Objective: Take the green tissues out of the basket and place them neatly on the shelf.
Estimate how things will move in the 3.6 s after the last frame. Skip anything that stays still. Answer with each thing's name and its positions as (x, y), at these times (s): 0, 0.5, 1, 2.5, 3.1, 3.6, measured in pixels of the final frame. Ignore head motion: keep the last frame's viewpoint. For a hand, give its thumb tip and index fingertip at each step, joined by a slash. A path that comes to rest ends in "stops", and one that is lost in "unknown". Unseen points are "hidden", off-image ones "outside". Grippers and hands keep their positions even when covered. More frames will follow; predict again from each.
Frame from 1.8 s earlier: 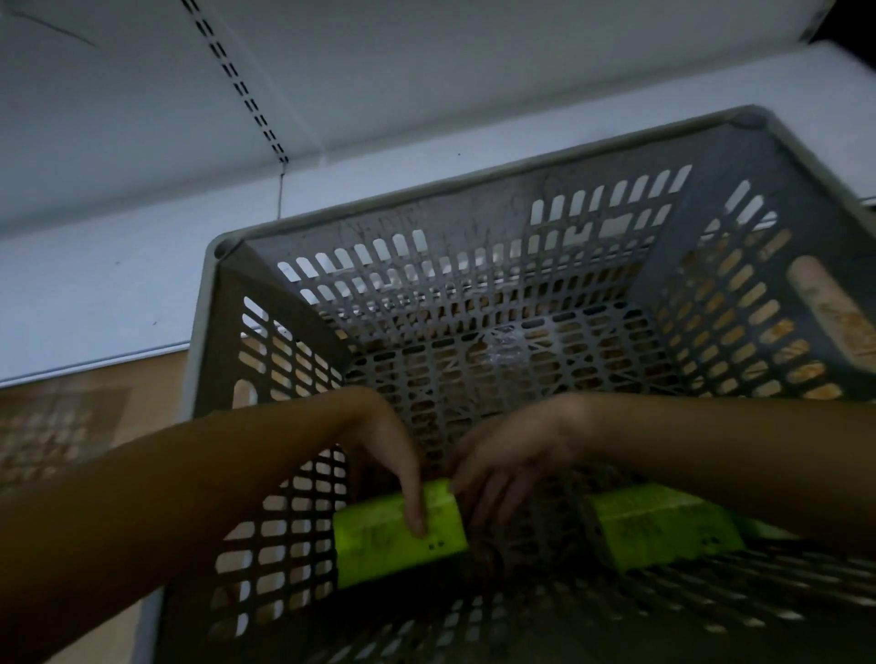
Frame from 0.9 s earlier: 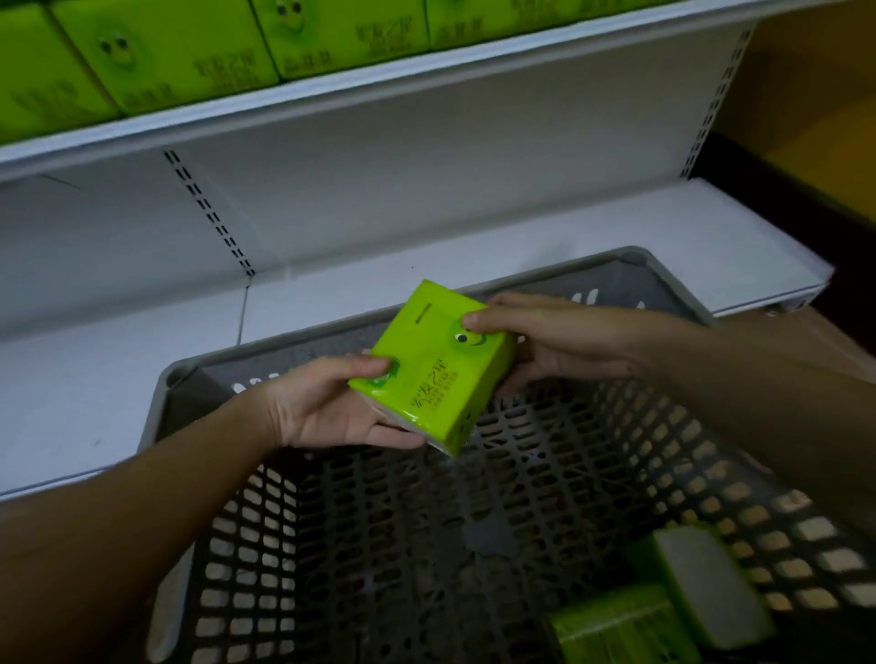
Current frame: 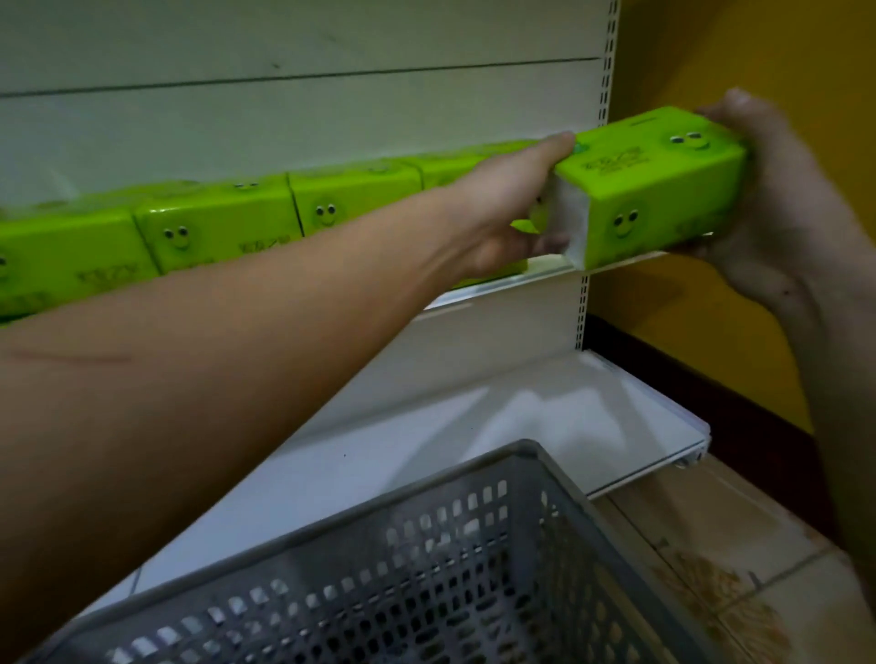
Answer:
green tissue pack: (646, 188) (606, 195) (568, 229) stops
green tissue pack: hidden hidden hidden outside (476, 565) (609, 254)
left hand: (573, 145)/(580, 166) (596, 279)/(604, 214) (604, 313)/(606, 280) outside (454, 571)/(493, 563) (577, 224)/(589, 230)
right hand: (722, 88)/(688, 107) (623, 174)/(637, 178) (617, 187)/(628, 190) outside (478, 501)/(463, 490) (655, 217)/(639, 183)

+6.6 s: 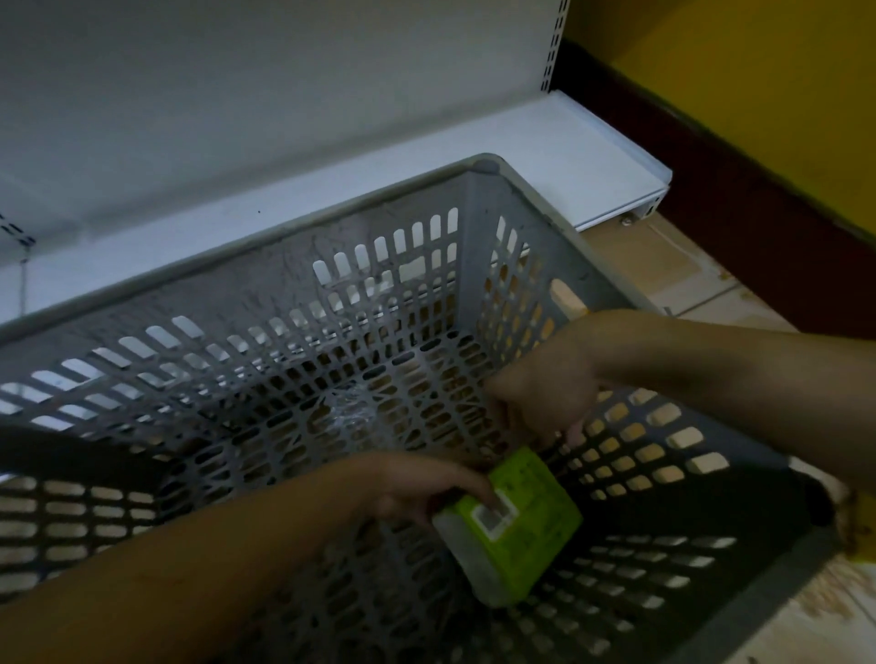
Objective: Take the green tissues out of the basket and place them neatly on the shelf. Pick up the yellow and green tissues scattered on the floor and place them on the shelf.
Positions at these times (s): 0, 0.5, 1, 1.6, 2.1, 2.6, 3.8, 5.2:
green tissue pack: (509, 527) (408, 332) hidden hidden hidden outside hidden outside
left hand: (501, 502)/(520, 487) (389, 385)/(403, 304) (781, 8)/outside unknown

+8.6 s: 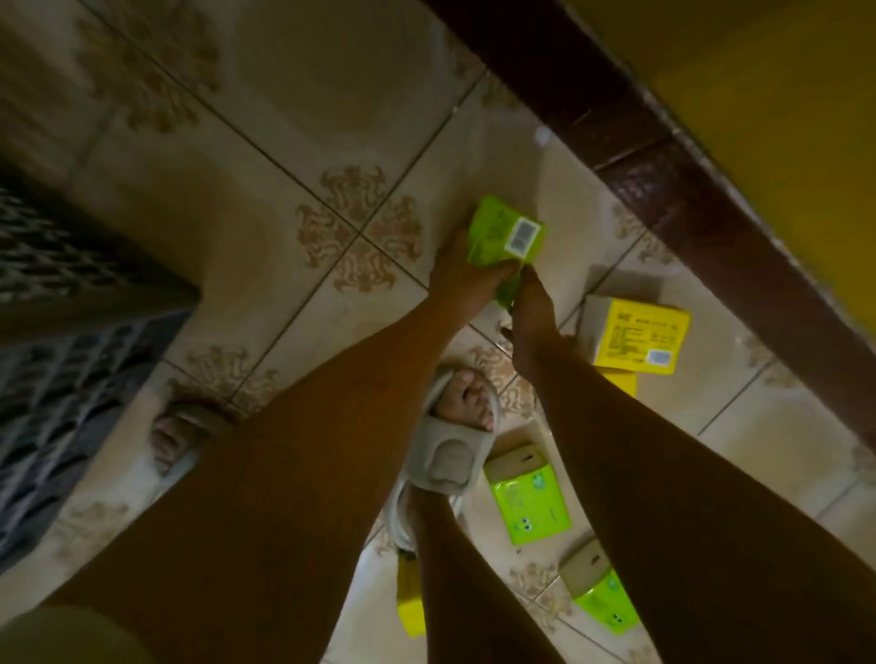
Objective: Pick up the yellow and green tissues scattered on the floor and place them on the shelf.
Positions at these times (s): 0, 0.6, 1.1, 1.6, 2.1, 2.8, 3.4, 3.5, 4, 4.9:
green tissue pack: (528, 497) (528, 497) (528, 497) (528, 497) (528, 497) (528, 497) (528, 497) (528, 497) (528, 497) (418, 373)

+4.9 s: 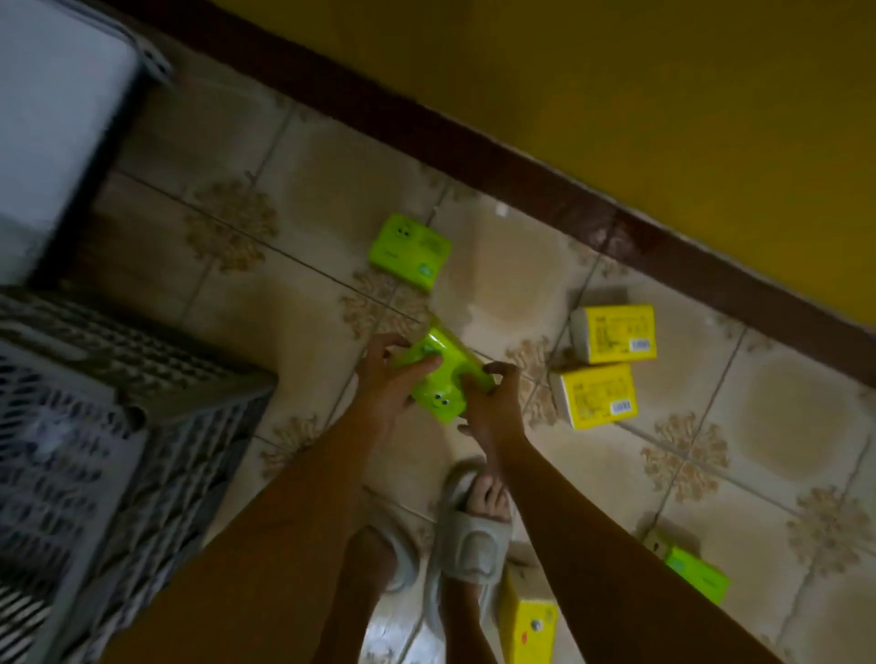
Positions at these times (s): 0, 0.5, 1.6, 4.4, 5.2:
green tissue pack: (409, 251) (369, 245) hidden hidden hidden
green tissue pack: (443, 372) (327, 294) outside hidden hidden
yellow tissue pack: (595, 396) (595, 396) (595, 396) (595, 396) (592, 415)
left hand: (436, 352)/(402, 338) (317, 282)/(286, 284) outside (572, 437)/(549, 425) (523, 378)/(545, 413)
right hand: (452, 367)/(469, 363) (377, 284)/(389, 210) unknown

